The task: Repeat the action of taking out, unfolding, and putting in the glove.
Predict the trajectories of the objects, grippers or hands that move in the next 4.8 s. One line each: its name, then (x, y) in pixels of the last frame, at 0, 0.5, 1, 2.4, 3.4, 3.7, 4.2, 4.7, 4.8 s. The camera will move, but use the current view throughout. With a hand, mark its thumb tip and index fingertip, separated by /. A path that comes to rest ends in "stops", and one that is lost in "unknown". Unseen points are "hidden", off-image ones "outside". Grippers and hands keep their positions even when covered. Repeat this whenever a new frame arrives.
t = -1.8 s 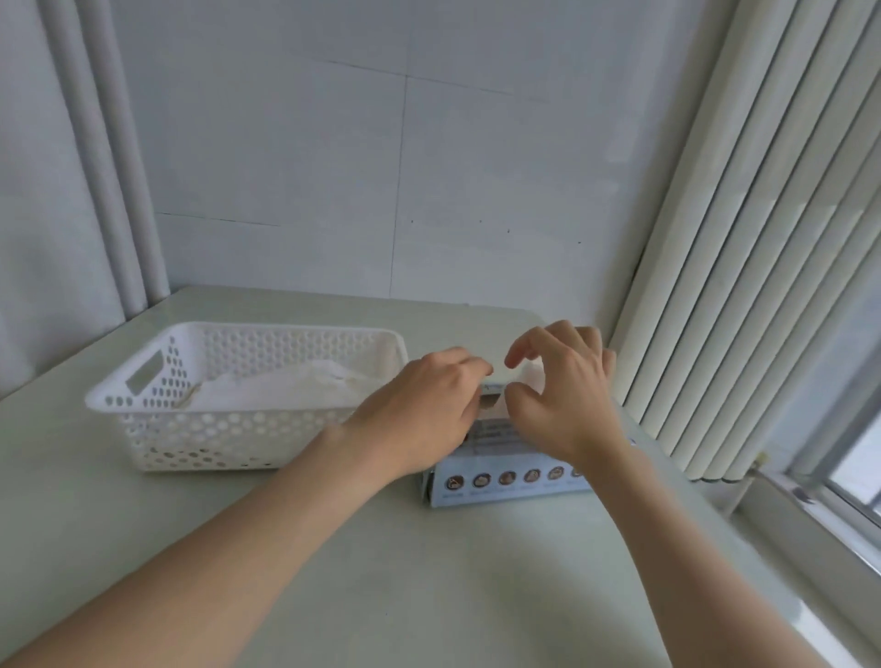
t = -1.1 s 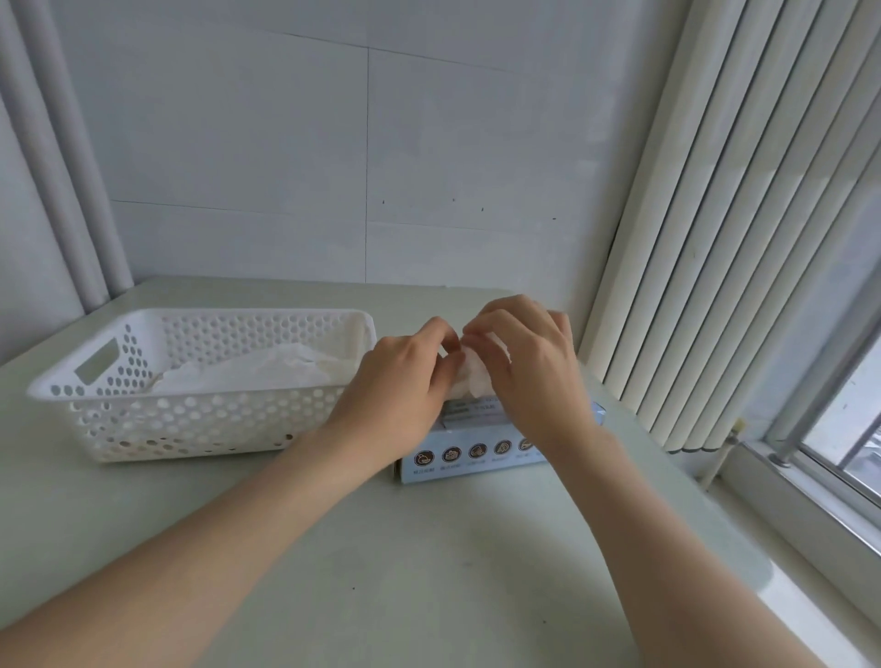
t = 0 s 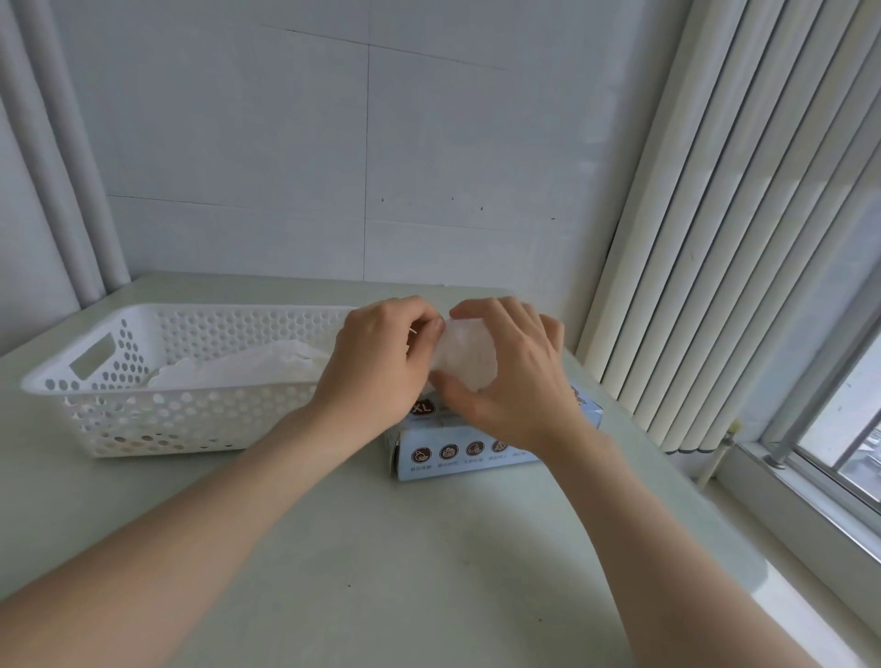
white disposable glove: (465, 353) (460, 340) (436, 341) (420, 350) (334, 319) (292, 292) (189, 333) (111, 325) (258, 355)
left hand: (434, 319)/(440, 332) (430, 281)/(421, 329) (383, 254)/(387, 303) (393, 288)/(405, 287) (306, 217)/(331, 246) (263, 212)/(261, 252) (184, 289)/(176, 312) (140, 325)/(161, 314) (135, 325)/(166, 305)
right hand: (437, 369)/(456, 315) (474, 376)/(482, 289) (483, 374)/(481, 327) (467, 309)/(442, 313) (429, 293)/(406, 298) (402, 270)/(381, 265) (289, 314)/(297, 329) (302, 325)/(292, 316) (267, 349)/(272, 328)

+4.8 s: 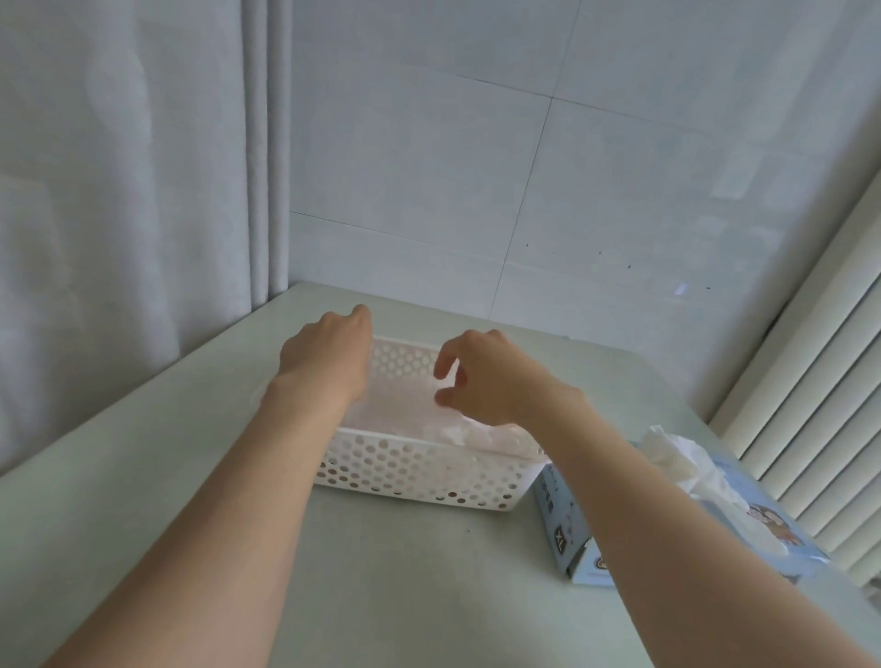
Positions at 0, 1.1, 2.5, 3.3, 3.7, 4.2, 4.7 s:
white disposable glove: (684, 464) (684, 464) (653, 457) (646, 436) (623, 435) (640, 420) (613, 412)
left hand: (328, 353)/(353, 336) (503, 371)/(522, 378) (673, 458)/(661, 449) (656, 407)/(636, 429) (649, 375)/(616, 416) (676, 452)/(650, 412) (588, 342)/(586, 372)
right hand: (435, 397)/(439, 374) (569, 388)/(537, 366) (683, 405)/(683, 430) (623, 475)/(674, 383) (666, 489)/(655, 408) (688, 420)/(719, 467) (643, 477)/(648, 426)

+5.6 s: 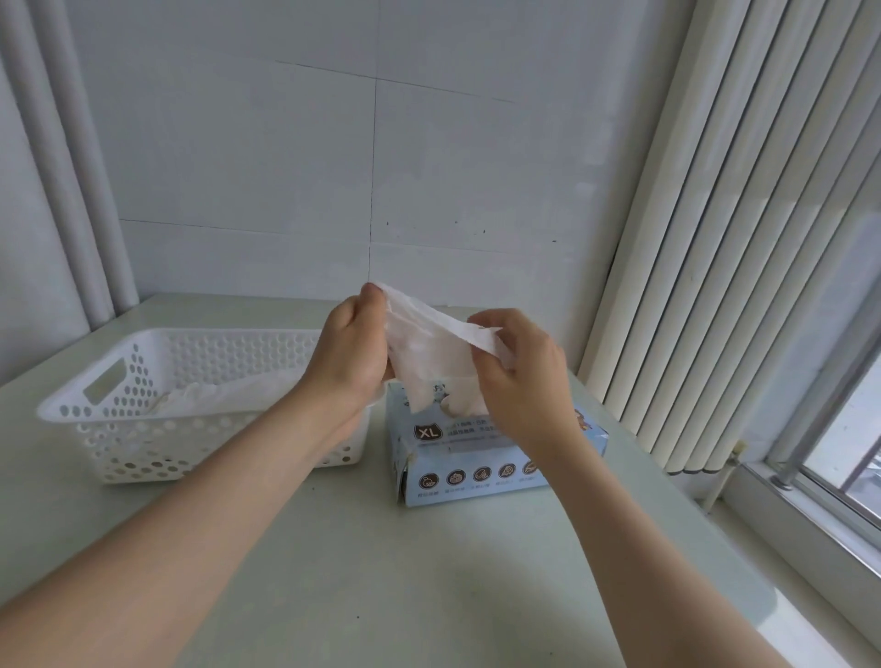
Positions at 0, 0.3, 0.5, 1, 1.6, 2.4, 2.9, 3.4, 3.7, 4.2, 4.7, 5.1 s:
white disposable glove: (434, 350) (423, 339) (399, 340) (297, 303) (200, 275) (191, 357) (164, 375) (211, 377) (227, 394) stops
white disposable glove: hidden hidden hidden (521, 401) (521, 401) (521, 401) (521, 401) (521, 401) (521, 401) (521, 401) (470, 392) (469, 384)
left hand: (374, 283)/(400, 323) (412, 293)/(392, 299) (408, 300)/(394, 314) (321, 266)/(324, 270) (220, 222)/(233, 238) (190, 328)/(199, 347) (143, 363)/(155, 348) (252, 419)/(236, 403) (280, 359)/(282, 363) (429, 375)/(439, 362) (457, 400)/(447, 379) (464, 397)/(460, 368)
right hand: (487, 349)/(474, 328) (476, 352)/(455, 307) (425, 335)/(427, 311) (393, 290)/(390, 271) (353, 277)/(338, 290) (303, 327)/(318, 335) (313, 359)/(322, 336) (279, 420)/(285, 396) (327, 339)/(305, 347) (497, 346)/(472, 339) (488, 373)/(482, 374) (481, 344)/(478, 356)

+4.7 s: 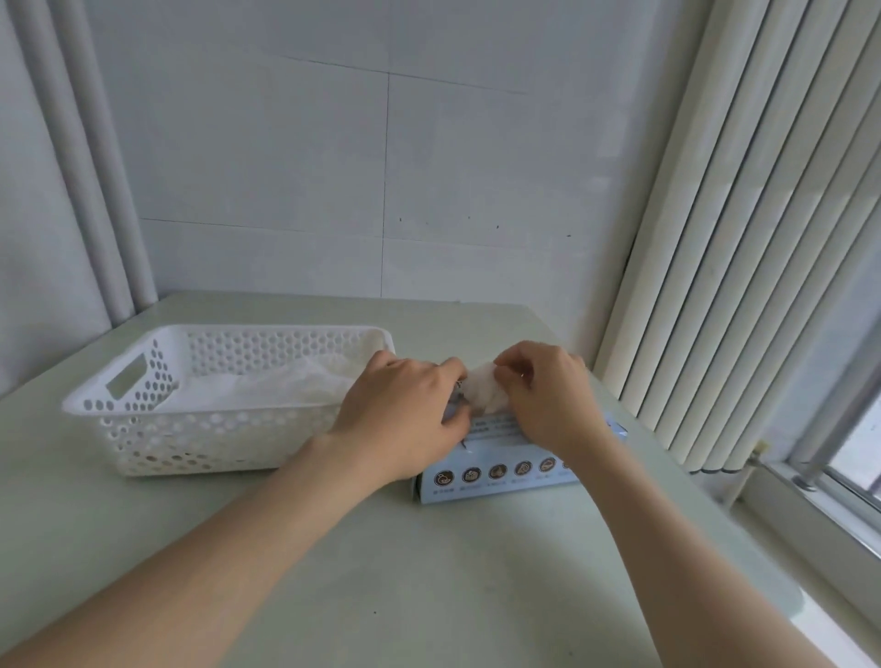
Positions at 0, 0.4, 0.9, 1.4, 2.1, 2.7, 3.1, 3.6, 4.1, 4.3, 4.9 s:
white disposable glove: (485, 388) (484, 380) (475, 360) (457, 330) (481, 363) (465, 364) (453, 370) (433, 409) (423, 407) (412, 412) (429, 393)
left hand: (473, 395)/(463, 375) (480, 393)/(475, 363) (444, 343)/(449, 365) (422, 302)/(410, 338) (463, 322)/(454, 311) (454, 310)/(462, 325) (402, 288)/(422, 305) (402, 297)/(422, 312) (401, 275)/(395, 314) (407, 275)/(397, 319) (396, 282)/(403, 298)
right hand: (504, 368)/(497, 370) (497, 339)/(493, 351) (464, 357)/(473, 314) (488, 340)/(475, 322) (497, 313)/(503, 363) (479, 339)/(490, 324) (509, 354)/(494, 302) (444, 356)/(443, 359) (464, 335)/(484, 355) (444, 352)/(457, 327) (477, 331)/(457, 352)

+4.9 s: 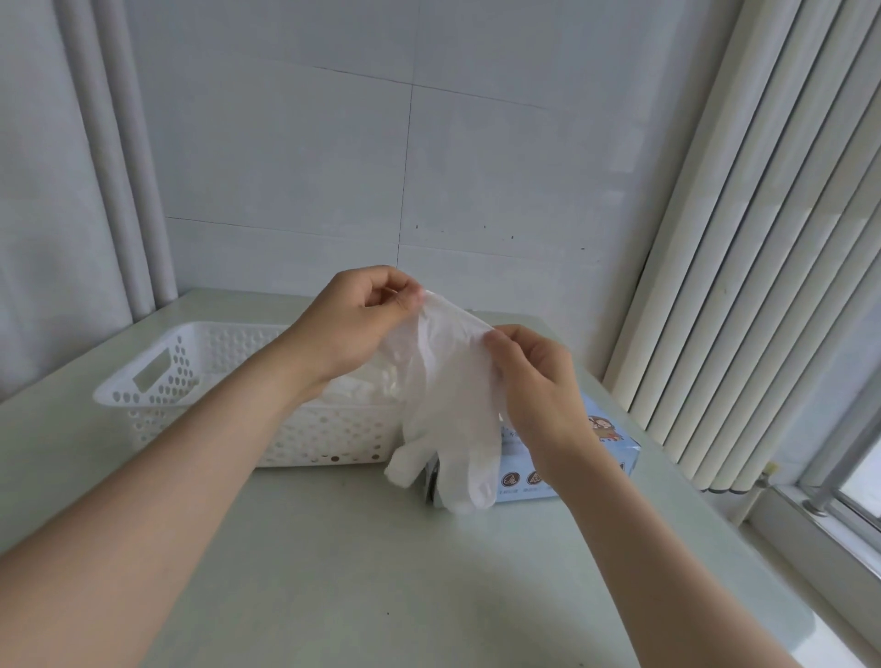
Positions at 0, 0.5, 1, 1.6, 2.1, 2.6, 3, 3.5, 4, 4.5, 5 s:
white disposable glove: (449, 399) (448, 401) (429, 396) (314, 340) (278, 381) (288, 386) stops
white disposable glove: (471, 401) (471, 401) (471, 401) (471, 401) (471, 401) (471, 401) (471, 401) (471, 401) (543, 417) (521, 413) (529, 418)
left hand: (418, 290)/(424, 305) (427, 297)/(428, 332) (406, 269)/(409, 282) (245, 275)/(287, 276) (208, 361)/(225, 354) (267, 325)/(275, 320) (429, 335)/(446, 315) (526, 458)/(483, 441) (518, 454)/(483, 433) (517, 446)/(492, 428) (474, 398)/(478, 400)
right hand: (496, 340)/(475, 360) (491, 330)/(462, 342) (433, 356)/(435, 371) (366, 314)/(378, 317) (316, 369)/(350, 348) (359, 330)/(343, 337) (485, 348)/(467, 342) (550, 412)/(551, 401) (523, 385)/(545, 392) (485, 375)/(491, 377) (510, 367)/(496, 361)

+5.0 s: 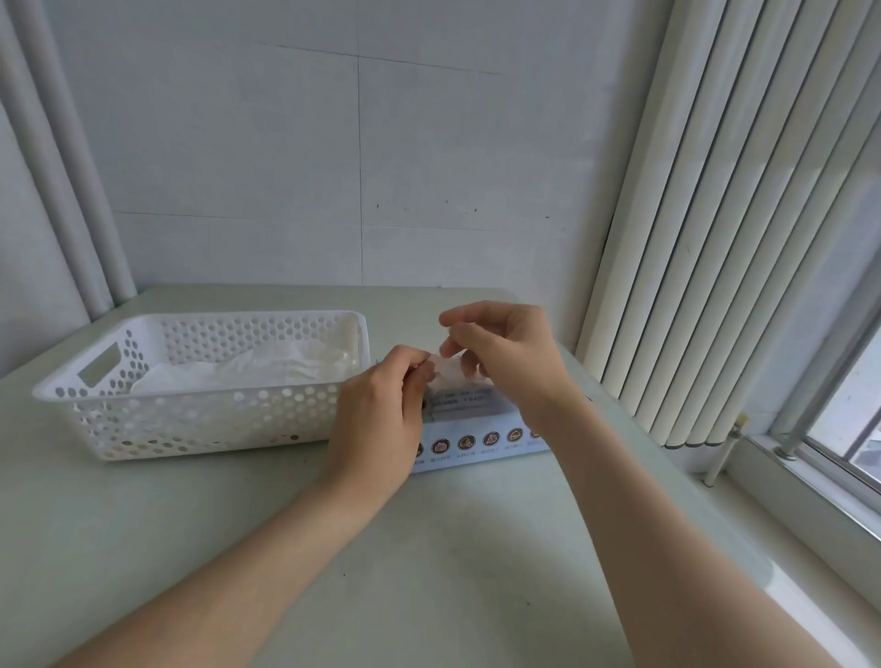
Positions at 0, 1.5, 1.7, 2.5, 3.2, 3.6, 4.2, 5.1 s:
white disposable glove: (449, 372) (406, 332) (373, 335) (343, 395) (293, 342) (243, 321) (230, 295) (235, 304)
left hand: (424, 366)/(429, 368) (366, 314)/(363, 324) (315, 301)/(315, 310) (356, 281)/(358, 301) (311, 261)/(312, 269) (270, 233)/(275, 246) (244, 246)/(265, 255) (215, 251)/(234, 268)
right hand: (458, 333)/(444, 328) (427, 339)/(438, 334) (436, 358)/(433, 338) (377, 338)/(375, 336) (375, 302)/(370, 330) (344, 311)/(346, 315) (350, 253)/(337, 236) (312, 251)/(319, 268)

